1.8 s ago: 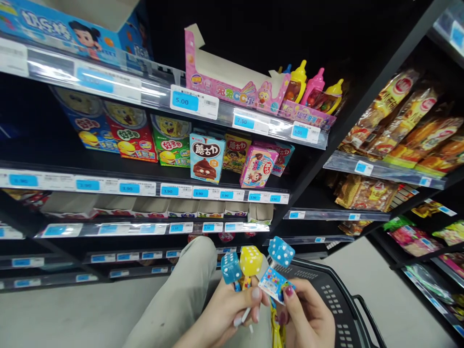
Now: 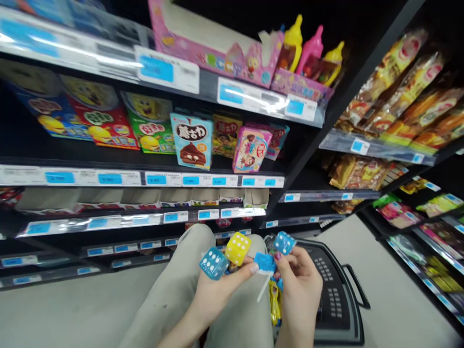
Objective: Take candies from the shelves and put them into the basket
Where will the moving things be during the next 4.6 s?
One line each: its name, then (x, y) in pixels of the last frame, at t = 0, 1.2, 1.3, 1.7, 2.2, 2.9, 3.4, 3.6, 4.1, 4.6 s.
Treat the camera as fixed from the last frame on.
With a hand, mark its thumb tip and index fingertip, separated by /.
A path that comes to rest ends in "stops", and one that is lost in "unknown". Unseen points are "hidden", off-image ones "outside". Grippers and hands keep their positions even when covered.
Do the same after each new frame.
yellow dice lollipop: (238, 248) (262, 241) (266, 246) (277, 257) (287, 277) (288, 280) (263, 267) (262, 268) (254, 260) (252, 258)
blue dice lollipop: (214, 263) (243, 246) (247, 249) (253, 257) (246, 256) (247, 260) (247, 260) (248, 257) (235, 242) (235, 241)
left hand: (257, 266)/(252, 268) (264, 255)/(262, 263) (268, 258)/(267, 266) (275, 269)/(278, 270) (274, 281)/(265, 284) (271, 274)/(257, 284) (264, 276)/(259, 261) (263, 276)/(259, 266) (255, 257)/(258, 249) (254, 261)/(253, 249)
right hand: (274, 255)/(278, 257) (283, 261)/(281, 269) (287, 255)/(284, 258) (274, 256)/(268, 244) (301, 296)/(282, 271) (289, 289)/(291, 281) (261, 281)/(261, 255) (259, 282)/(264, 249) (261, 277)/(264, 286) (262, 272)/(268, 287)

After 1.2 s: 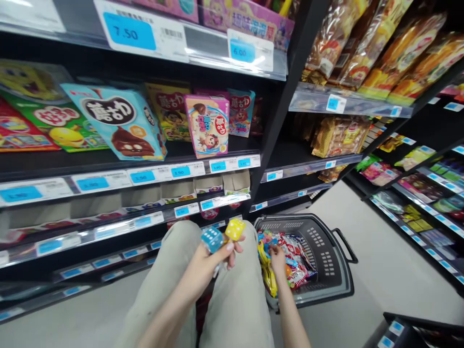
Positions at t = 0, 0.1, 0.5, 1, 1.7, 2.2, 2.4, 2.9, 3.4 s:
blue dice lollipop: (273, 245) (268, 257) stops
yellow dice lollipop: (235, 229) (241, 232) (252, 242) (256, 268) (261, 268) (239, 256) (238, 258) (226, 252) (225, 249)
blue dice lollipop: (212, 239) (218, 241) (225, 248) (214, 250) (216, 254) (219, 253) (220, 249) (201, 237) (202, 236)
left hand: (238, 243)/(238, 252) (241, 247)/(244, 254) (248, 258)/(256, 256) (245, 273)/(239, 275) (242, 265)/(231, 277) (238, 267)/(235, 251) (238, 267)/(235, 255) (222, 250)/(231, 239) (224, 254)/(227, 239)
right hand: (272, 239)/(271, 247) (273, 233)/(271, 237) (247, 243)/(242, 230) (271, 288)/(252, 261) (260, 280)/(263, 270) (239, 271)/(235, 244) (237, 272)/(238, 237) (234, 269)/(241, 276) (237, 262)/(246, 275)

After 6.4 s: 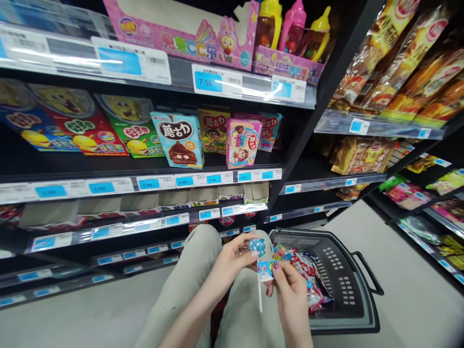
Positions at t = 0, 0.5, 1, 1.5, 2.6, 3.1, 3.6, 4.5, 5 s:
blue dice lollipop: (257, 247) (259, 253) (259, 254) (255, 257) (257, 265) (253, 268) (251, 264) (263, 283) (272, 278)
left hand: (261, 251)/(261, 241) (261, 255)/(266, 241) (258, 259)/(265, 244) (259, 268)/(265, 248) (260, 283)/(261, 257) (254, 289)/(256, 260) (250, 285)/(252, 253) (260, 291)/(260, 271) (260, 273)/(268, 266)
right hand: (273, 263)/(269, 278) (273, 268)/(270, 283) (267, 281)/(260, 293) (263, 279)/(261, 297) (283, 276)/(281, 288) unknown

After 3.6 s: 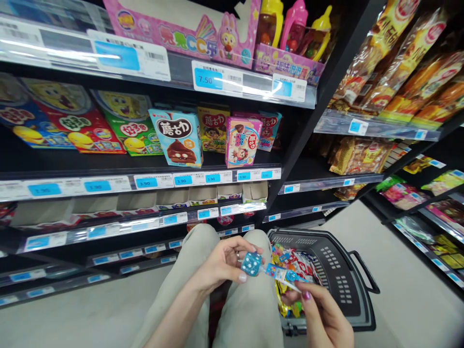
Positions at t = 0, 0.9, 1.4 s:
blue dice lollipop: (251, 264) (263, 283) (271, 277)
left hand: (249, 284)/(252, 252) (259, 290)/(260, 270) (260, 273)/(267, 266)

